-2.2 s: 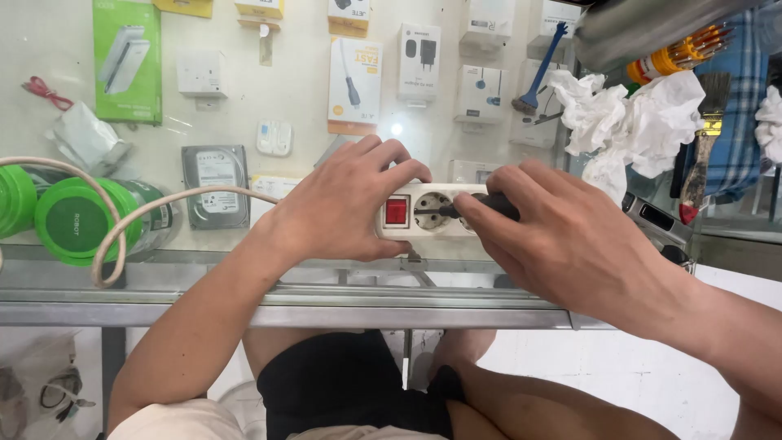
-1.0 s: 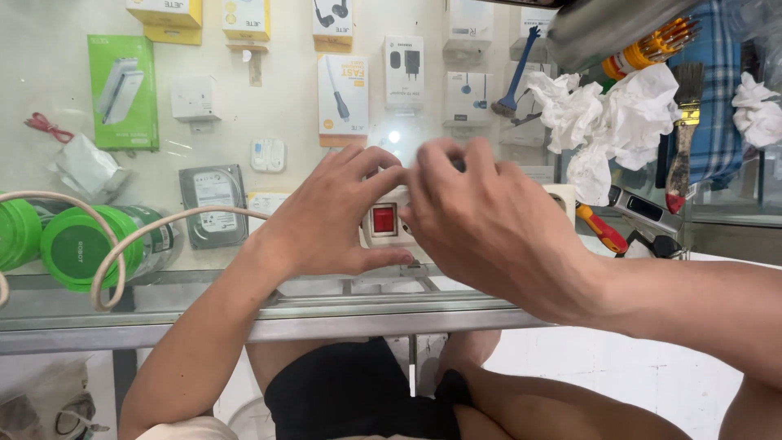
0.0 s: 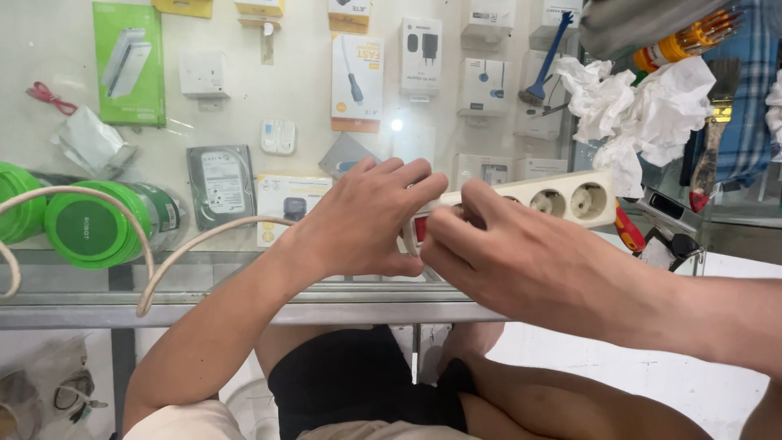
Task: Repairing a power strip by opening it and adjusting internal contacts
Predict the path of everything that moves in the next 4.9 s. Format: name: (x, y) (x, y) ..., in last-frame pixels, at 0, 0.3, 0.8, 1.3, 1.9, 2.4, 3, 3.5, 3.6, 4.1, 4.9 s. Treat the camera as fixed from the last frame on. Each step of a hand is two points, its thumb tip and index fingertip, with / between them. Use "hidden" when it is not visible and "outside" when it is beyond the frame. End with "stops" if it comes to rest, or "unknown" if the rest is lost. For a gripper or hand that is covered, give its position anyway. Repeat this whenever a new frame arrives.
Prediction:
black screwdriver: (468, 216) (471, 219) hidden hidden (489, 219) (473, 230) (455, 242) (471, 224) (466, 223) hidden hidden
left hand: (412, 260)/(427, 201) (413, 261)/(420, 201) (408, 262)/(416, 204) (409, 262)/(418, 204) (412, 252)/(439, 198) (414, 252)/(406, 202) stops
right hand: (491, 228)/(468, 238) (456, 229)/(516, 215) (423, 273)/(470, 225) (506, 220)/(482, 204) (491, 219)/(443, 202) (485, 220)/(480, 236) (463, 244)/(457, 261) (477, 220)/(464, 236) (466, 223)/(429, 219) (478, 208)/(451, 184) (493, 202)/(502, 245)

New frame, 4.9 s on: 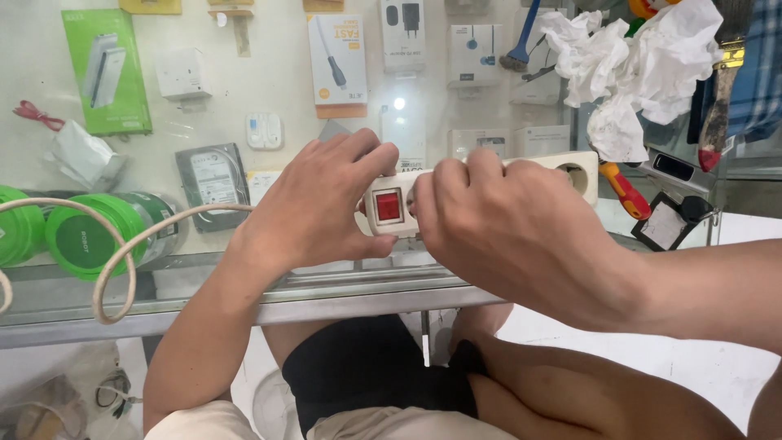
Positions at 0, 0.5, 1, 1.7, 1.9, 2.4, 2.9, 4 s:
white power strip with cord: (481, 192) (483, 192) (476, 192) (481, 189) (477, 190) (473, 194) (467, 203) (478, 202)
black screwdriver: hidden hidden (483, 120) (468, 134) stops
metal tweezers: hidden hidden (585, 264) (585, 264) (583, 242) (628, 246) (593, 203) (613, 115)
left hand: (388, 246)/(379, 183) (393, 241)/(380, 180) (428, 247)/(406, 164) (460, 228)/(444, 193) (461, 227)/(447, 193) (439, 221)/(434, 191) (429, 221)/(430, 195) (454, 237)/(430, 181)
right hand: (467, 177)/(481, 223) (449, 188)/(435, 173) (539, 135)/(500, 107) (612, 268)/(622, 238) (591, 252)/(608, 251) (667, 265)/(664, 241) (650, 209)/(616, 192) (646, 109)/(636, 104)

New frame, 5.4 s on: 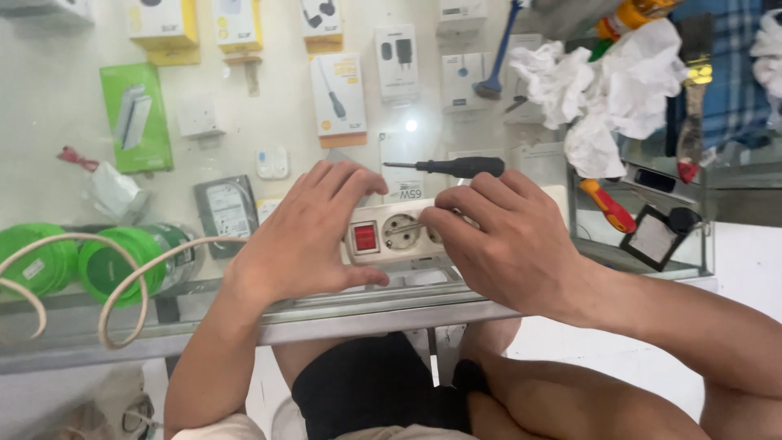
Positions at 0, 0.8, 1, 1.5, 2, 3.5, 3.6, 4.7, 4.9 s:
metal tweezers: (415, 226) (613, 146) (665, 126) (511, 17) outside outside outside outside outside
left hand: (393, 285)/(380, 199) (433, 11)/outside outside outside outside outside outside outside outside
right hand: (447, 211)/(429, 218) (630, 149)/(623, 133) (690, 140)/(688, 124) (491, 66)/outside outside outside outside outside outside

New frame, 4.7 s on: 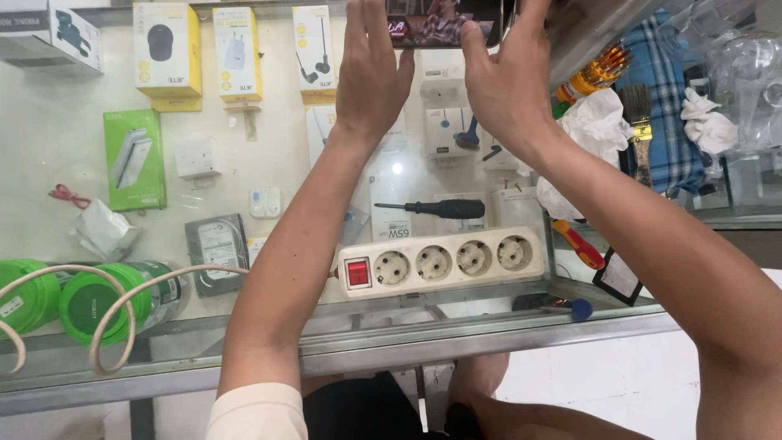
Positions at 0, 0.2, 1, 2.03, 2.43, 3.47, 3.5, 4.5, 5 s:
metal tweezers: (507, 22) (505, 23) (495, 30) (472, 48) (470, 164) (486, 252) (491, 254) (499, 252) (566, 243)
smartphone playing a video: (442, 20) (441, 20) (437, 27) (438, 32) (451, 39) (451, 49) (451, 49) (451, 49) hidden
left hand: (402, 45)/outside (405, 43)/outside (398, 46)/outside (403, 77)/outside (368, 74)/outside (287, 59)/(300, 13) (287, 59)/(300, 13) (410, 311)/(394, 229) (387, 287)/(379, 233)
right hand: (473, 21)/outside (470, 23)/outside (458, 35)/outside (443, 66)/outside (438, 178)/(461, 113) (506, 268)/(487, 244) (509, 270)/(491, 245) (533, 262)/(515, 245) (546, 255)/(563, 226)

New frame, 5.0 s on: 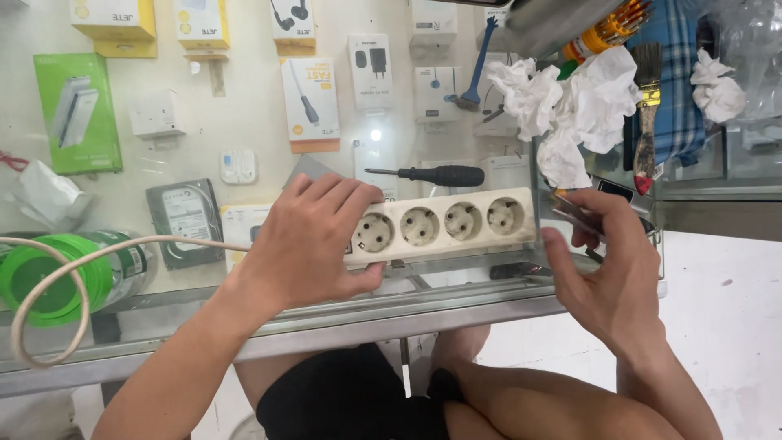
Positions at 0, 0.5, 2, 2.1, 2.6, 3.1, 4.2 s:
white power strip with cord: (423, 227) (425, 233) (422, 237) (422, 235) (421, 239) (418, 235) (404, 251)
metal tweezers: (574, 216) (497, 214) (530, 215) (545, 219) (553, 230) (550, 226) (522, 247)
left hand: (381, 263)/(373, 204) (372, 267)/(377, 206) (368, 275)/(370, 217) (371, 278)/(365, 216) (362, 279)/(373, 217) (357, 279)/(365, 212) (355, 233)/(348, 204)
right hand: (552, 230)/(572, 199) (495, 258)/(492, 196) (491, 266)/(497, 194) (494, 268)/(505, 191) (496, 280)/(500, 196) (484, 279)/(494, 204) (474, 280)/(488, 219)

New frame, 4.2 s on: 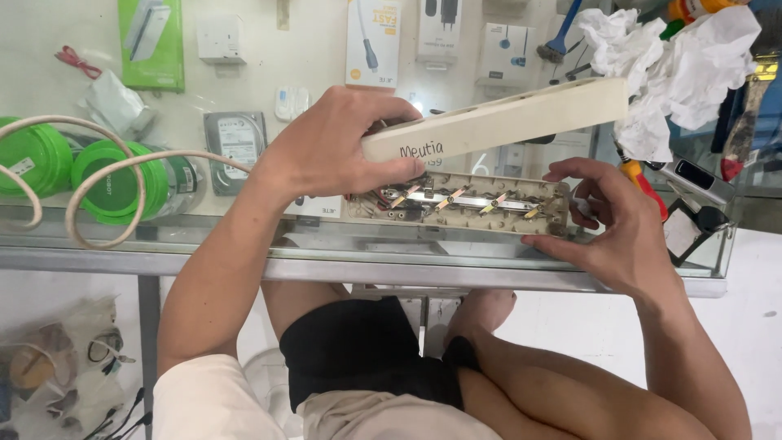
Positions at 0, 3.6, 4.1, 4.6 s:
white power strip with cord: (456, 202) hidden (565, 197) (574, 222)
power strip top cover: (495, 122) (480, 83) (482, 72) (497, 114)
metal tweezers: (586, 210) hidden hidden (698, 210)
left hand: (420, 165)/(414, 138) (420, 167)/(421, 116) (435, 164)/(427, 122) (434, 205)/(431, 124)

